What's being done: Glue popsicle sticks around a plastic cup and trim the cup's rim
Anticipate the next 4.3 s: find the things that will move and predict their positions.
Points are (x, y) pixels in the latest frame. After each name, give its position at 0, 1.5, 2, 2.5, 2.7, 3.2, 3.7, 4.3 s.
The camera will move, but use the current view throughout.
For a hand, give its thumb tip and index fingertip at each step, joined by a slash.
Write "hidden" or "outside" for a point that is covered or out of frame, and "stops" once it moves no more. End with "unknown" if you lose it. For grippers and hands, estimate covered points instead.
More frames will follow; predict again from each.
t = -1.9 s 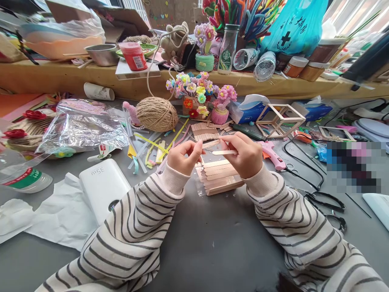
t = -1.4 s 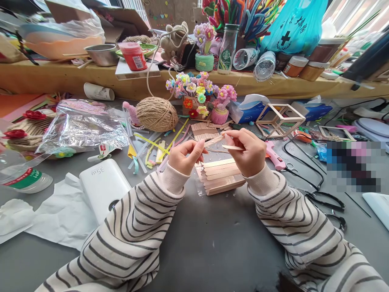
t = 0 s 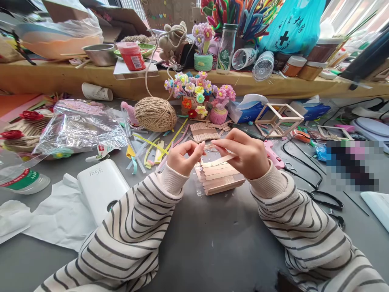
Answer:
wooden popsicle stick: (208, 146) (226, 163) (226, 173) stops
wooden popsicle stick: (221, 161) (271, 169) (263, 197) (261, 191) (260, 191) (261, 185) (256, 167) (253, 165)
left hand: (205, 145)/(204, 157) (204, 173)/(212, 165) (209, 184)/(214, 175) (206, 186)/(208, 173) (206, 187)/(214, 180) (205, 187)/(215, 180) stops
right hand: (218, 147)/(212, 144) (245, 169)/(241, 164) (244, 181)/(242, 176) (246, 178)/(243, 174) (245, 178)/(242, 174) (243, 177)/(240, 170) (240, 173)/(236, 161) (240, 172)/(237, 161)

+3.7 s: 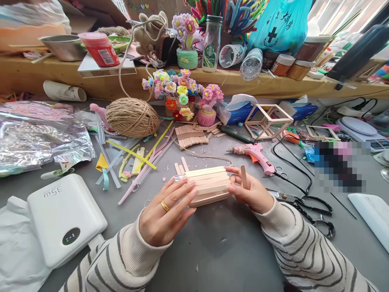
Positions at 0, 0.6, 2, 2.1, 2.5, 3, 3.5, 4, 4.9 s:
wooden popsicle stick: (244, 178) (241, 176) (250, 168) (261, 167) (214, 198) (206, 195) (208, 192) stops
left hand: (187, 208)/(198, 193) (187, 206)/(199, 195) (189, 203)/(198, 192) stops
right hand: (227, 186)/(224, 169) (226, 186)/(224, 170) (247, 163)/(235, 160) (265, 159)/(242, 158) (217, 203)/(215, 197) (209, 196)/(211, 195) (212, 191)/(211, 189) (215, 192)/(211, 194) (222, 200)/(214, 191)

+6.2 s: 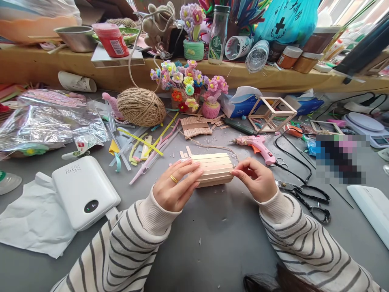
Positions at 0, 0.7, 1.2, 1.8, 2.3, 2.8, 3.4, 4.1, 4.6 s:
wooden popsicle stick: (216, 173) (215, 173) (215, 173) (216, 173) (215, 172) (215, 172) (214, 174) (228, 154) (236, 163)
right hand: (233, 171)/(237, 174) (232, 171)/(236, 173) (231, 171)/(236, 172) (231, 172)/(236, 173) (230, 172)/(236, 172) (231, 171)/(233, 172) (229, 176)/(228, 173) (242, 162)/(243, 161) (233, 171)/(231, 159)

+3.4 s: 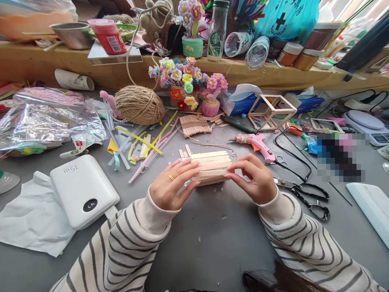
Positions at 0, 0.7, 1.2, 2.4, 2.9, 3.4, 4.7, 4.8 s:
wooden popsicle stick: (213, 173) (227, 152) (236, 161) hidden hidden hidden hidden hidden
left hand: (196, 181)/(200, 171) (193, 181)/(201, 170) (193, 182)/(204, 173) (197, 167)/(197, 154) (198, 168)/(198, 156) (199, 175)/(194, 152) (197, 175)/(188, 158) (193, 174)/(184, 149)
right hand: (228, 174)/(227, 172) (242, 160)/(243, 159) (233, 169)/(230, 158) (229, 166)/(226, 157) (229, 165)/(226, 157) (226, 167)/(223, 155) (224, 164)/(222, 155) (225, 163)/(223, 154)

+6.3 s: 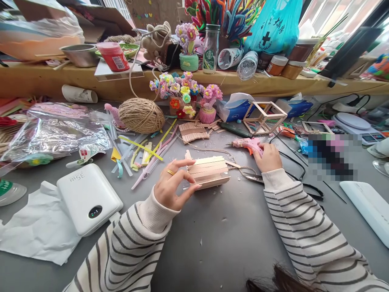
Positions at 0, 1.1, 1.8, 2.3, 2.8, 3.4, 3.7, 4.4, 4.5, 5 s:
pink hot glue gun: (250, 145) (250, 145) (254, 142) (257, 138) (238, 147) (221, 151) stops
wooden popsicle stick: (209, 171) (209, 172) (195, 165) (202, 169) (204, 169) hidden hidden hidden hidden hidden
left hand: (196, 183)/(193, 184) (196, 184)/(193, 184) (173, 169)/(172, 169) (186, 173)/(186, 168) (188, 174)/(187, 167) (193, 179)/(183, 160) stops
right hand: (254, 149)/(256, 147) (247, 149)/(256, 147) (252, 149)/(260, 144) (250, 150)/(261, 147) (236, 159)/(247, 148) (225, 162)/(232, 149) (227, 162)/(232, 149) (228, 161)/(232, 148) (228, 161)/(232, 149) (225, 162)/(229, 149)

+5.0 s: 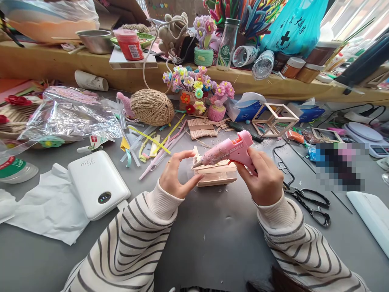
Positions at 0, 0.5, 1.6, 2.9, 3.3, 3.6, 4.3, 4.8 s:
pink hot glue gun: (232, 150) (235, 150) (248, 147) (240, 150) (239, 150) (239, 150) (243, 150) (244, 150)
right hand: (236, 160)/(241, 148) (240, 160)/(244, 148) (248, 158)/(259, 147) (240, 160)/(250, 150) (241, 161)/(250, 150) (241, 160)/(249, 149) (245, 161)/(254, 149) (246, 160)/(254, 149)

